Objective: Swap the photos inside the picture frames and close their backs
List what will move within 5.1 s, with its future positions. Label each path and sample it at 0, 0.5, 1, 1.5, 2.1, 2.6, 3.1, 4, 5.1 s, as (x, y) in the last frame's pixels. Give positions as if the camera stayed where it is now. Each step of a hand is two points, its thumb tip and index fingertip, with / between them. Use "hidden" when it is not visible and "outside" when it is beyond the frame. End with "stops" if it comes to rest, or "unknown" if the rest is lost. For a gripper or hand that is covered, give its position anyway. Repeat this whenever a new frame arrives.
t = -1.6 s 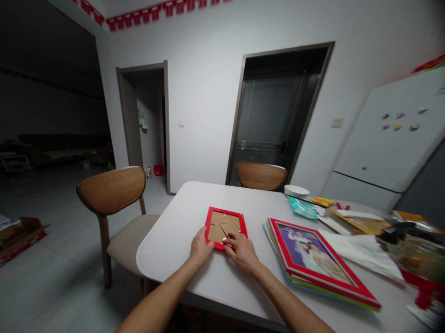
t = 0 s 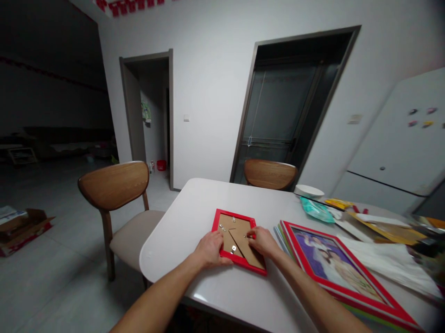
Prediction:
red picture frame: (237, 240) (238, 240) (241, 242) (241, 243) (241, 245) (241, 245) (250, 243) (262, 249) (265, 256)
brown backing board with stand: (237, 239) (237, 239) (240, 241) (239, 240) (237, 245) (240, 244) (249, 241) (254, 242) (209, 229)
left hand: (233, 265)/(227, 246) (234, 266)/(226, 251) (233, 267)/(228, 249) (234, 267)/(228, 249) (234, 271)/(229, 251) (234, 273)/(228, 255) (240, 268)/(236, 250) (259, 260)/(255, 241) (206, 226)/(204, 225)
right hand: (251, 238)/(245, 235) (251, 235)/(249, 236) (250, 234)/(250, 233) (240, 255)/(235, 254) (237, 225)/(235, 224) (253, 239)/(254, 233) (265, 240)/(257, 242) (261, 254)/(264, 248) (270, 245)/(272, 241)

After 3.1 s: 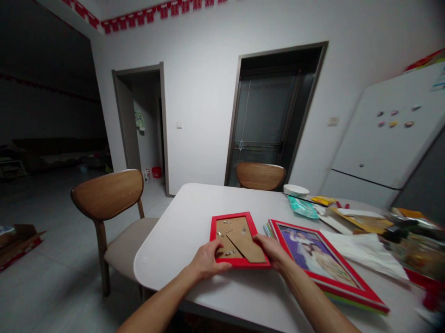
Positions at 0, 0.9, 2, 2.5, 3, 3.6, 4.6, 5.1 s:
red picture frame: (237, 240) (248, 245) (251, 251) (246, 247) (246, 247) (246, 247) (242, 250) (247, 245)
brown backing board with stand: (237, 239) (284, 252) (217, 235) (237, 239) (227, 237) (199, 240) stops
white paper sheet: hidden hidden hidden hidden (228, 223) (236, 245) (237, 249) (241, 244)
left hand: (230, 264)/(225, 249) (247, 256)/(243, 239) (197, 227)/(196, 227) (210, 238)/(212, 237) (207, 237)/(206, 236) (185, 232)/(187, 233) (185, 233)/(186, 233) (211, 245)/(206, 231)
right hand: (252, 237)/(245, 240) (248, 250)/(252, 245) (257, 241)/(259, 237) (236, 239)/(235, 245) (235, 237)/(230, 242) (258, 244)/(255, 240) (257, 249)/(257, 243) (260, 242)/(253, 232)

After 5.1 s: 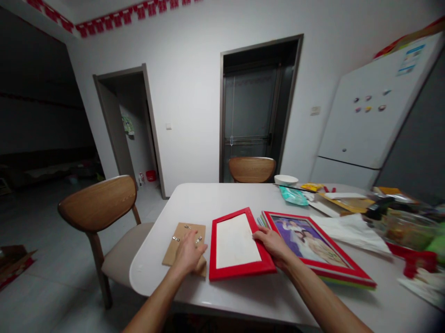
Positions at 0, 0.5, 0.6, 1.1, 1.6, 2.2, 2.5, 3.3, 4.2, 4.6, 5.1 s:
red picture frame: (238, 243) (235, 249) (235, 248) (234, 249) (235, 251) (229, 255) stops
photo of couple in red dress and dark suit: hidden hidden hidden (215, 222) (207, 243) (229, 243) (228, 238) hidden hidden hidden hidden
white paper sheet: (236, 241) (233, 240) (233, 238) (214, 225) (224, 247) (237, 274) (238, 261) (240, 234) (233, 247) (231, 247) (228, 248)
left hand: (207, 246)/(201, 232) (259, 270)/(240, 242) (263, 271)/(241, 240) (217, 239)/(216, 221) (194, 250)/(190, 239) (220, 251)/(220, 243) (216, 242)/(211, 233) (249, 269)/(244, 240) (226, 274)/(217, 248) (227, 275)/(218, 250) (199, 265)/(192, 244)
right hand: (254, 238)/(247, 228) (250, 245)/(244, 235) (250, 244)/(244, 231) (248, 243)/(247, 235) (254, 245)/(251, 236) (240, 245)/(233, 239) (239, 244)/(232, 238) (243, 237)/(238, 232) (248, 246)/(239, 235) (247, 244)/(240, 237) (237, 245)/(239, 231)

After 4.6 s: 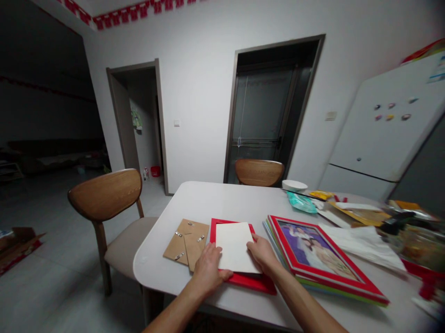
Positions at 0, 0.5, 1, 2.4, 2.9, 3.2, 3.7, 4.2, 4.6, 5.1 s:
red picture frame: (240, 254) (240, 254) (240, 254) (233, 248) (233, 251) (234, 251) (233, 255) (232, 251) (232, 254) (236, 257)
brown backing board with stand: (187, 242) (188, 241) (187, 244) (233, 247) (231, 249) (231, 249) (226, 253) (228, 247) (226, 250) (235, 253)
left hand: (230, 274)/(221, 249) (202, 261)/(196, 240) (182, 268)/(181, 246) (226, 278)/(227, 268) (222, 281)/(223, 263) (224, 280)/(223, 266) (223, 283)/(222, 267) (222, 281)/(222, 271) (221, 287)/(221, 261) (230, 299)/(226, 272)
right hand: (251, 245)/(244, 238) (241, 246)/(244, 232) (196, 259)/(196, 240) (238, 269)/(229, 266) (244, 248)/(239, 242) (246, 246)/(242, 248) (241, 247)/(239, 248) (217, 242)/(216, 246) (224, 228)/(224, 231) (235, 226)/(234, 226)

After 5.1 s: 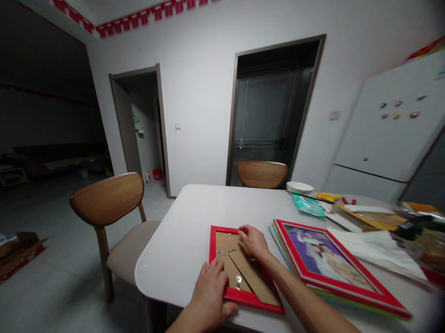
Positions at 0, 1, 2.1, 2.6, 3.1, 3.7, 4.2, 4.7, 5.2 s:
red picture frame: (241, 265) (296, 254) (397, 263) (299, 230) (259, 221) (244, 230) (244, 230) (244, 230) (240, 226)
photo of couple in red dress and dark suit: hidden (377, 265) outside (327, 233) (270, 218) (247, 230) (247, 230) (247, 230) (239, 224)
stack of colorful frames with purple wedding photo: (328, 262) (328, 262) (319, 270) (259, 241) (247, 242) (243, 249) stops
left hand: (235, 311)/(231, 282) (234, 239)/(226, 228) unknown
right hand: (239, 232)/(237, 231) (247, 250)/(242, 239) (342, 258)/(331, 253) (268, 229)/(267, 229) unknown

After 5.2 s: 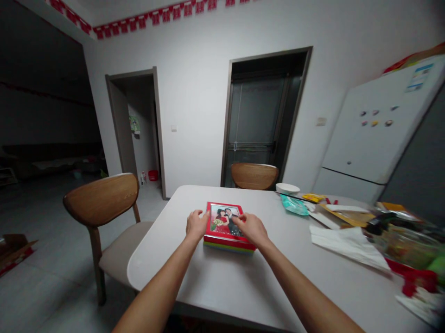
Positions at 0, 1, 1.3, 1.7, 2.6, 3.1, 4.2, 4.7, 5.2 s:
red picture frame: (227, 223) (329, 281) (297, 297) (232, 280) (226, 278) (230, 279) (229, 278) (236, 290) (240, 280)
brown backing board with stand: hidden (329, 280) (297, 295) (232, 279) (227, 277) (229, 280) (227, 274) (215, 268) (173, 269)
stack of colorful frames with purple wedding photo: (229, 243) (229, 224) (227, 217) stops
left hand: (211, 211)/(211, 210) (223, 244)/(226, 228) (223, 232)/(223, 220) (221, 289)/(210, 255) (203, 274)/(203, 249) (205, 276)/(207, 248) (207, 273)/(209, 249) (197, 251)/(198, 255) (164, 254)/(162, 247)
right hand: (229, 216)/(236, 224) (376, 291)/(364, 279) (343, 326)/(329, 307) (257, 315)/outside (208, 263)/(208, 264) (223, 245)/(222, 249) (234, 283)/(230, 269) (226, 266)/(224, 255) (261, 272)/(258, 259)

